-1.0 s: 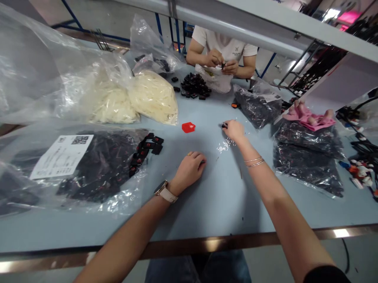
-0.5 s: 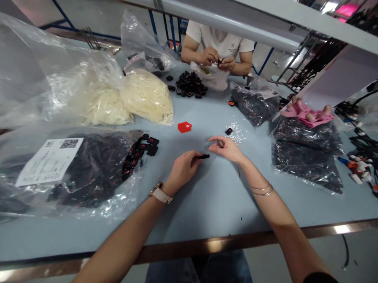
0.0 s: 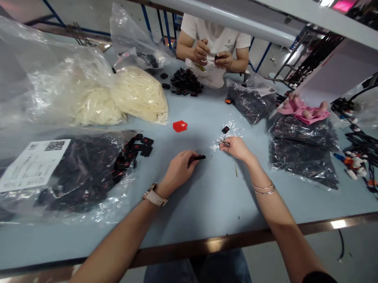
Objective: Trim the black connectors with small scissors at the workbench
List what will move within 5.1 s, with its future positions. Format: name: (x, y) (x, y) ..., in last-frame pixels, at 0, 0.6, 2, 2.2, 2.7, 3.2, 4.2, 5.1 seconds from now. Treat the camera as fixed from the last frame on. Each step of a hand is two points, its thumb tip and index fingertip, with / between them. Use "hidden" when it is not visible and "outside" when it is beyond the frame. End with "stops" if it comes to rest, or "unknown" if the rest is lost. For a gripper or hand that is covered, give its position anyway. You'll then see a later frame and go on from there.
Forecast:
small metal scissors: (226, 144) (226, 143) (208, 156) (207, 159) (209, 154) (211, 149) (203, 158) (214, 151)
right hand: (222, 149)/(222, 149) (223, 145)/(224, 148) (206, 156)/(199, 157) (207, 158)/(201, 159) (208, 155)/(200, 157) (204, 152)/(201, 152) (203, 158)/(198, 155) (219, 139)/(208, 152)

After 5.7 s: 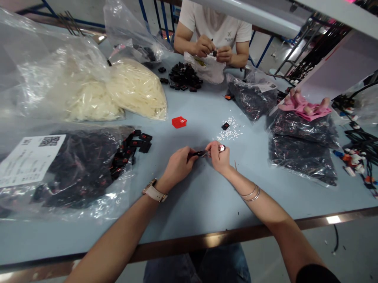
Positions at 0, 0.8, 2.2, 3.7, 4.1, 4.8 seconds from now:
small metal scissors: (213, 151) (212, 152) hidden (167, 127) (185, 133) (214, 142)
small black connector: (225, 126) (225, 126) (225, 126) (225, 126) (225, 124) (200, 154)
left hand: (195, 156)/(194, 156) (195, 156)/(195, 156) (194, 156)/(195, 155) (195, 159)/(198, 160) (196, 158)/(198, 159) (198, 157)/(201, 152)

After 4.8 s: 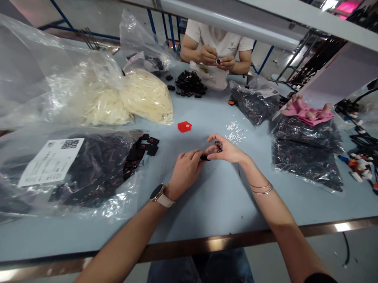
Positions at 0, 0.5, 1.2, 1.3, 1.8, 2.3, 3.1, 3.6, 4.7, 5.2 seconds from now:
small metal scissors: (218, 146) (230, 140) (227, 143) (227, 143) (225, 145) (227, 144) (224, 146) (212, 154) (211, 160) (208, 162)
left hand: (203, 160)/(205, 155) (202, 162)/(199, 161) (201, 162)/(199, 160) (201, 162)/(198, 160) (201, 162)/(198, 161) (201, 162)/(199, 161) (201, 162)/(198, 161) stops
right hand: (208, 159)/(208, 144) (227, 145)/(227, 146) (225, 145)/(226, 148) (226, 145)/(226, 148) (225, 147)/(225, 149) (226, 147)/(226, 149) (222, 148)/(221, 150) (205, 157)/(202, 160) (209, 158)/(202, 160) (205, 160)/(202, 160)

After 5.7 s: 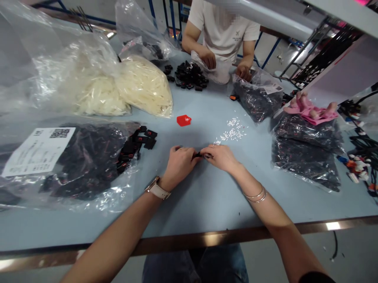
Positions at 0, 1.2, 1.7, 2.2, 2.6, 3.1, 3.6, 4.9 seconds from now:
small metal scissors: (207, 155) (214, 150) (213, 150) (214, 151) (213, 151) (213, 150) (216, 148) (223, 146)
right hand: (204, 155)/(199, 155) (213, 141)/(207, 151) (210, 143)/(205, 153) (211, 142)/(206, 153) (211, 143)/(205, 153) (209, 143)/(205, 153) (214, 139)/(208, 150) (221, 134)/(215, 146)

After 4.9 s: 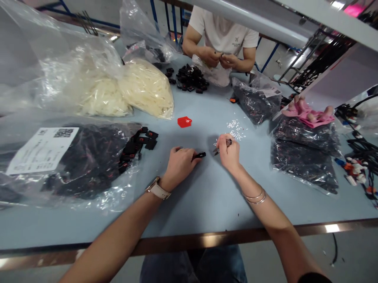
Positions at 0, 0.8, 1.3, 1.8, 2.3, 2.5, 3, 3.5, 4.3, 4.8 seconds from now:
small metal scissors: (223, 147) (174, 134) (144, 134) (181, 123) (262, 128) (259, 125) (261, 123) hidden hidden hidden
small black connector: (200, 156) (162, 140) (149, 167) stops
right hand: (220, 136)/(215, 147) (167, 138)/(174, 143) (146, 151)/(149, 145) (172, 125)/(174, 131) (255, 129)/(261, 127) (255, 126)/(262, 128) (260, 127)/(262, 126) (288, 104)/(288, 106) (259, 125)/(279, 105) (262, 119)/(264, 113)

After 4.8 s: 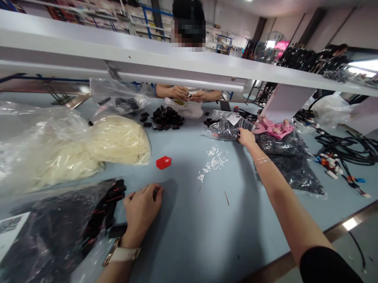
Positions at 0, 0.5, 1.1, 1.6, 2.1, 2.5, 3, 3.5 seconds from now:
small metal scissors: hidden hidden hidden hidden hidden (262, 181) (283, 172) (276, 180)
clear labelled bag of black connectors: (292, 173) (292, 173) (293, 154) (273, 171) (213, 225) (192, 217) (199, 214) (203, 217)
left hand: (160, 189)/(160, 190) (160, 189)/(158, 190) (161, 189)/(161, 189) (203, 209)/(197, 185) (142, 209)/(142, 194) (131, 208)/(132, 195) (117, 206)/(99, 210) (137, 188)/(137, 201)
right hand: (239, 137)/(239, 131) (258, 165)/(269, 160) (321, 158)/(314, 150) unknown

